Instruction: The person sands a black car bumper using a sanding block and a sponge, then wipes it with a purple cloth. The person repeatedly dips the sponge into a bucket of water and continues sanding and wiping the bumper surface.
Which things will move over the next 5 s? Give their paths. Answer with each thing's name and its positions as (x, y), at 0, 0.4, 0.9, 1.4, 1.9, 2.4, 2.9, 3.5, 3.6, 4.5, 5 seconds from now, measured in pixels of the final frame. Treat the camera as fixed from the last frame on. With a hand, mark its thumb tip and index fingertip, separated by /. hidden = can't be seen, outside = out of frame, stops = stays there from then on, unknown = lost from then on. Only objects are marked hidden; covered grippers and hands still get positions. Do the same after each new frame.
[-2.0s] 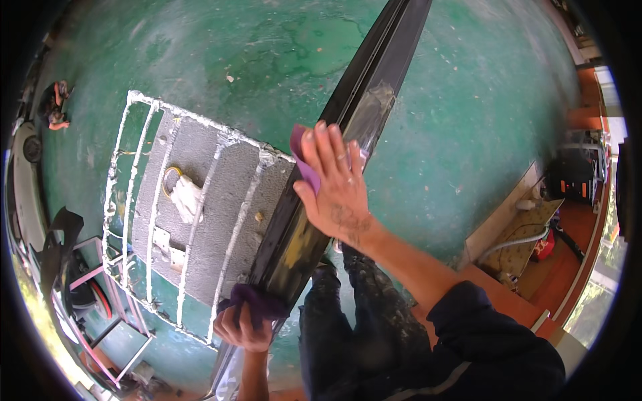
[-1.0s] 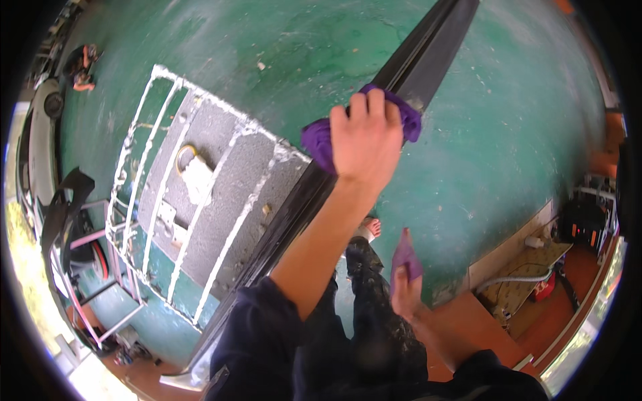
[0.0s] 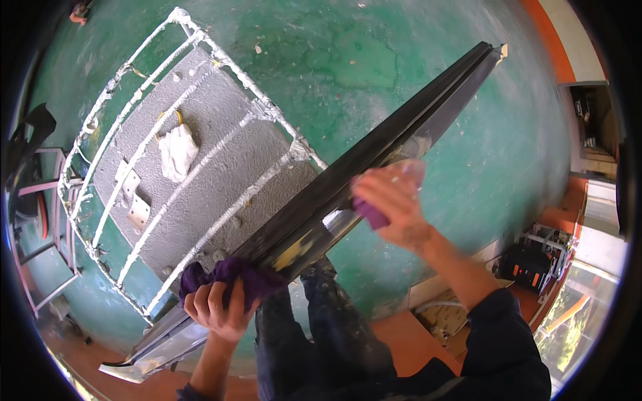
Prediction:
purple cloth: (235, 279) (230, 270) (235, 269) (230, 274) (183, 304) (184, 298) (187, 293) (165, 370) (168, 371) (152, 376) (152, 379)
purple sandpaper sheet: (376, 206) (382, 181) (306, 257) (324, 212) (355, 197) (298, 248) (237, 299) (190, 315) (183, 323) (150, 353) (159, 352)
left hand: (259, 294)/(234, 282) (257, 286)/(232, 274) (255, 285)/(233, 271) (246, 289)/(229, 276) (195, 317)/(177, 307) (199, 309)/(182, 302) (207, 304)/(188, 298) (176, 376)/(165, 374) (176, 379)/(166, 376) (144, 371)/(142, 361) (144, 372)/(143, 364)
right hand: (376, 210)/(361, 187) (378, 188)/(364, 172) (308, 266)/(289, 243) (303, 221)/(329, 189) (334, 204)/(366, 173) (287, 249)/(296, 220) (231, 309)/(219, 289) (187, 316)/(181, 302) (179, 324)/(172, 311) (156, 355)/(137, 345) (168, 354)/(146, 346)

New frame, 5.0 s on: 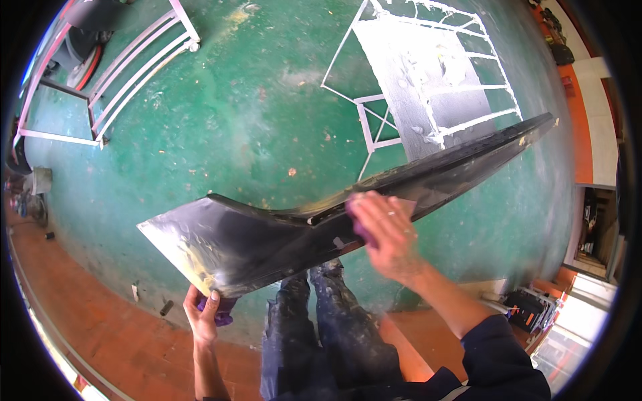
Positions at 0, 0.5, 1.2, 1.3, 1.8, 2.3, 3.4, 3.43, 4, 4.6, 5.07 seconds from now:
purple cloth: (223, 309) (219, 317) (226, 325) (227, 323) (226, 320) (228, 310) (243, 304) (244, 304) (252, 297) stops
purple sandpaper sheet: (369, 221) (289, 224) (351, 210) (279, 237) (273, 250) (283, 265) (265, 240) (274, 249) (256, 262) (191, 209) (192, 199)
left hand: (216, 292)/(212, 278) (213, 302)/(206, 288) (218, 306)/(216, 299) (218, 307)/(217, 299) (215, 299)/(217, 294) (218, 294)/(221, 284) (236, 286)/(229, 265) (235, 286)/(228, 265) (227, 279)/(236, 259) (230, 277)/(240, 263) (227, 279)/(234, 258)
right hand: (369, 233)/(358, 203) (274, 248)/(266, 210) (340, 239)/(328, 195) (273, 265)/(265, 201) (256, 276)/(249, 221) (265, 294)/(242, 258) (249, 257)/(251, 214) (257, 263)/(262, 223) (238, 289)/(212, 263) (184, 246)/(157, 212) (193, 244)/(163, 207)

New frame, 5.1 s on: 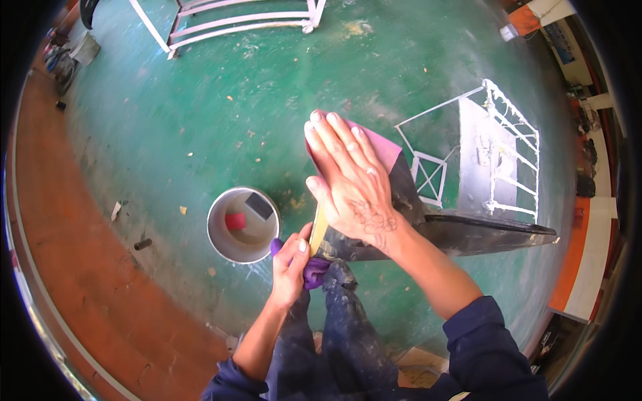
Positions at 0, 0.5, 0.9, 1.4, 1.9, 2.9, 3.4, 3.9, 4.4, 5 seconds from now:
purple cloth: (315, 271) (318, 273) (318, 268) (324, 276) (310, 279) (311, 274) (313, 271) (314, 274) (302, 282) (298, 289)
purple sandpaper sheet: (356, 150) (362, 192) (362, 212) (360, 241) (361, 220) (364, 251) (375, 238) (371, 241) (344, 238) (347, 255)
left hand: (304, 242)/(310, 226) (286, 240)/(310, 228) (288, 237)/(322, 225) (296, 240)/(330, 222) (299, 261)/(325, 231) (296, 254)/(326, 222) (293, 260)/(319, 220) (291, 267)/(318, 223) (285, 274)/(306, 231) (285, 282)/(296, 234)
right hand: (316, 190)/(316, 139) (329, 244)/(309, 203) (351, 262)/(315, 230) (363, 272)/(323, 257) (364, 252)/(327, 229) (365, 276)/(332, 260) (373, 269)/(338, 247) (367, 273)/(328, 251) (345, 283)/(303, 250) (332, 288)/(309, 251)

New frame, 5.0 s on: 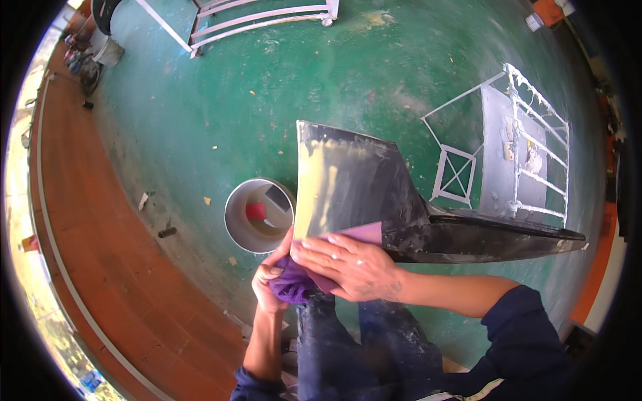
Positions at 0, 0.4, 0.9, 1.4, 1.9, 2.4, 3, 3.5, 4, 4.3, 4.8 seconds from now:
purple cloth: (292, 282) (301, 278) (303, 281) (311, 278) (316, 274) (317, 274) (314, 273) (315, 272) (269, 230) (253, 218) (253, 218)
purple sandpaper sheet: (341, 251) (345, 206) (344, 236) (364, 256) (363, 232) (367, 219) (339, 220) (317, 171) (345, 300) (362, 328) (358, 366)
grey water bucket: (260, 216) (260, 216) (260, 216) (260, 216) (260, 216) (260, 216) (260, 216) (260, 216) (260, 216) (260, 216) (282, 227)
left hand: (277, 273)/(296, 226) (289, 274)/(292, 228) (295, 269)/(295, 227) (292, 249)/(296, 228) (300, 245)/(299, 221) (304, 246)/(302, 220) (309, 245)/(305, 219) (315, 249)/(309, 220) (261, 228)/(257, 223) (287, 236)/(277, 230) (274, 226)/(264, 232)
right hand: (325, 284)/(300, 244) (310, 256)/(294, 203) (316, 273)/(299, 226) (336, 282)/(319, 255) (338, 261)/(322, 215) (351, 241)/(324, 192) (317, 244)/(317, 185) (320, 200)/(317, 143) (343, 304)/(341, 297) (366, 327)/(365, 331) (359, 368)/(356, 367)

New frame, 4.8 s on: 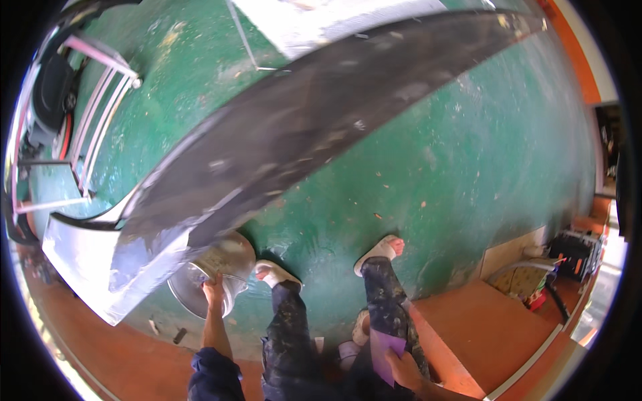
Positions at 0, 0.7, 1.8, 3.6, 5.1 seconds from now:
purple sandpaper sheet: (386, 354) (482, 312) (535, 152) (484, 79) hidden
grey water bucket: (211, 276) (457, 183) (503, 83) stops
green and black sanding block: (157, 271) (157, 271) (157, 271) (485, 81) (538, 35)
left hand: (219, 274)/(218, 285) (433, 200)/(418, 204) (520, 106)/(509, 102) (492, 81)/(481, 80) (528, 25)/(522, 28)
right hand: (387, 357)/(386, 354) (488, 304)/(483, 307) (532, 142)/(526, 142) (487, 80)/(481, 83) (535, 36)/(539, 33)

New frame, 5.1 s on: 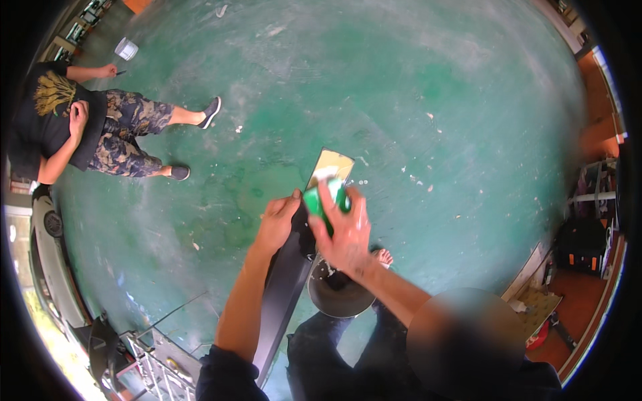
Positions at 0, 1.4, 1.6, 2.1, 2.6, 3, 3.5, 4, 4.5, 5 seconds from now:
purple sandpaper sheet: hidden hidden (307, 184) (289, 216) (308, 205) (314, 184) (302, 198) (327, 174) (301, 189) (346, 137)
green and black sanding block: (325, 198) (317, 191) (326, 175) (309, 216) (331, 177) (335, 165) (322, 197) (348, 170) (320, 196) (363, 147)
left hand: (295, 191)/(293, 210) (271, 215)/(306, 224) (269, 218)/(302, 215) (275, 218)/(291, 214) (285, 220)/(295, 217) (281, 216)/(290, 225) (278, 214)/(287, 223) (275, 216)/(283, 221) (275, 213)/(281, 224) (280, 213)/(286, 220)
right hand: (317, 219)/(326, 183) (306, 218)/(305, 179) (312, 207)/(323, 171) (302, 220)/(324, 189) (326, 177)/(349, 157) (318, 177)/(341, 154) (313, 205)/(338, 177) (323, 188)/(352, 165) (310, 192)/(340, 167) (338, 163)/(367, 145)

